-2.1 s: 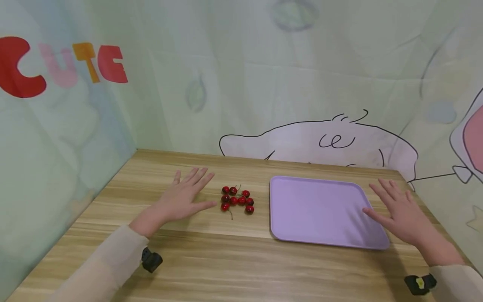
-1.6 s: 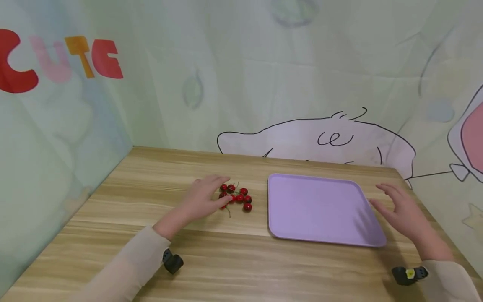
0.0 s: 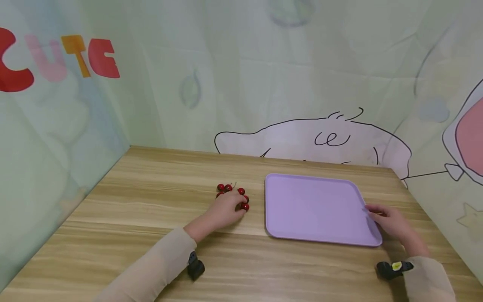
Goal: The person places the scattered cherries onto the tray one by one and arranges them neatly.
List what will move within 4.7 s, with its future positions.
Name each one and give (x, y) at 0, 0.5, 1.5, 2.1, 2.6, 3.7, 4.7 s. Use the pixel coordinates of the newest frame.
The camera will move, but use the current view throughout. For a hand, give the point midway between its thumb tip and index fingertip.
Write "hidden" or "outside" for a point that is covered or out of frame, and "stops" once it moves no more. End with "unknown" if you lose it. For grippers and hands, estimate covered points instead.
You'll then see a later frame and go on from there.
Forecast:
red cherry: (245, 207) (246, 207) (253, 204) (272, 191) (298, 182) (329, 182) (336, 194)
left hand: (237, 207) (239, 207) (245, 204) (263, 191) (289, 183) (319, 183) (325, 194)

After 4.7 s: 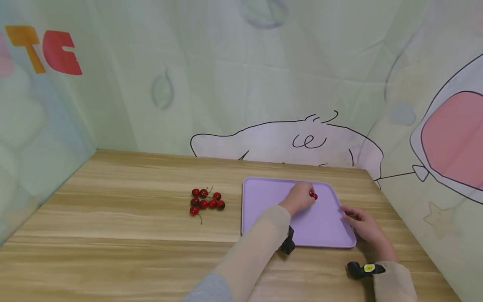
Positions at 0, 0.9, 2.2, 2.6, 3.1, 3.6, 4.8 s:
left hand: (303, 197) (304, 196) (288, 159) (273, 165) (236, 182) (218, 199) (217, 207)

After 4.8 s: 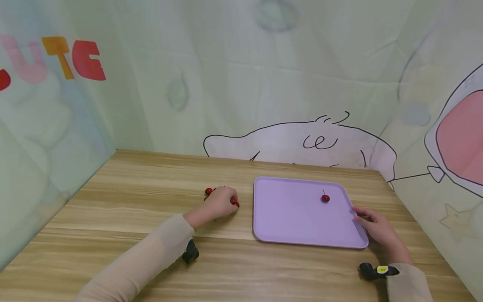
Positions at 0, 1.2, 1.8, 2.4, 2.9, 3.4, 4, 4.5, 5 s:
dark red cherry: (235, 202) (240, 199) (257, 189) (284, 181) (304, 186) (308, 188) (311, 193) (314, 194) (315, 195)
left hand: (229, 205) (233, 201) (250, 191) (276, 184) (295, 187) (299, 188) (300, 192) (303, 193) (304, 195)

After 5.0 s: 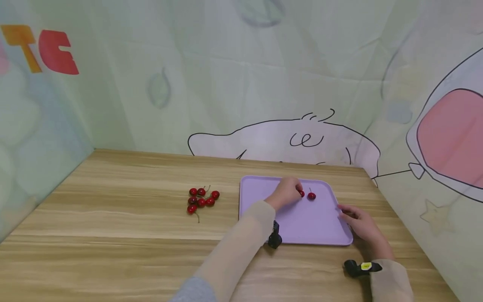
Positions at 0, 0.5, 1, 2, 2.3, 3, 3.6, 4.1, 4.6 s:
left hand: (291, 194) (291, 195) (291, 195) (292, 180) (285, 168) (249, 157) (221, 175) (204, 181) (191, 186)

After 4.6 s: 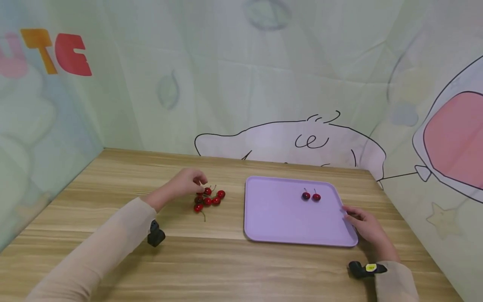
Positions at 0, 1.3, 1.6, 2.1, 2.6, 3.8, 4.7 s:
red cherry: (199, 193) (199, 190) (198, 188) (203, 179) (224, 175) (268, 177) (288, 183)
left hand: (198, 185) (194, 188) (193, 185) (198, 179) (218, 173) (262, 177) (281, 182)

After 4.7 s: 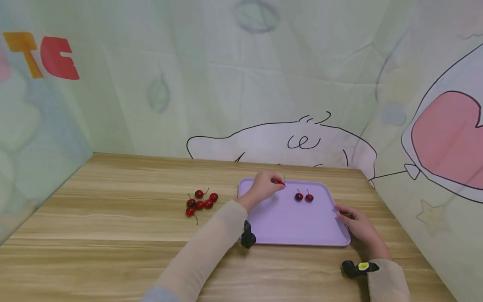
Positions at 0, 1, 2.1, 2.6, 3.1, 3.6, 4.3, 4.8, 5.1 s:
red cherry: (281, 184) (287, 192) (290, 195) stops
left hand: (274, 184) (281, 192) (282, 194) (282, 195) (280, 191) (272, 173) (233, 166) (207, 179) (198, 184)

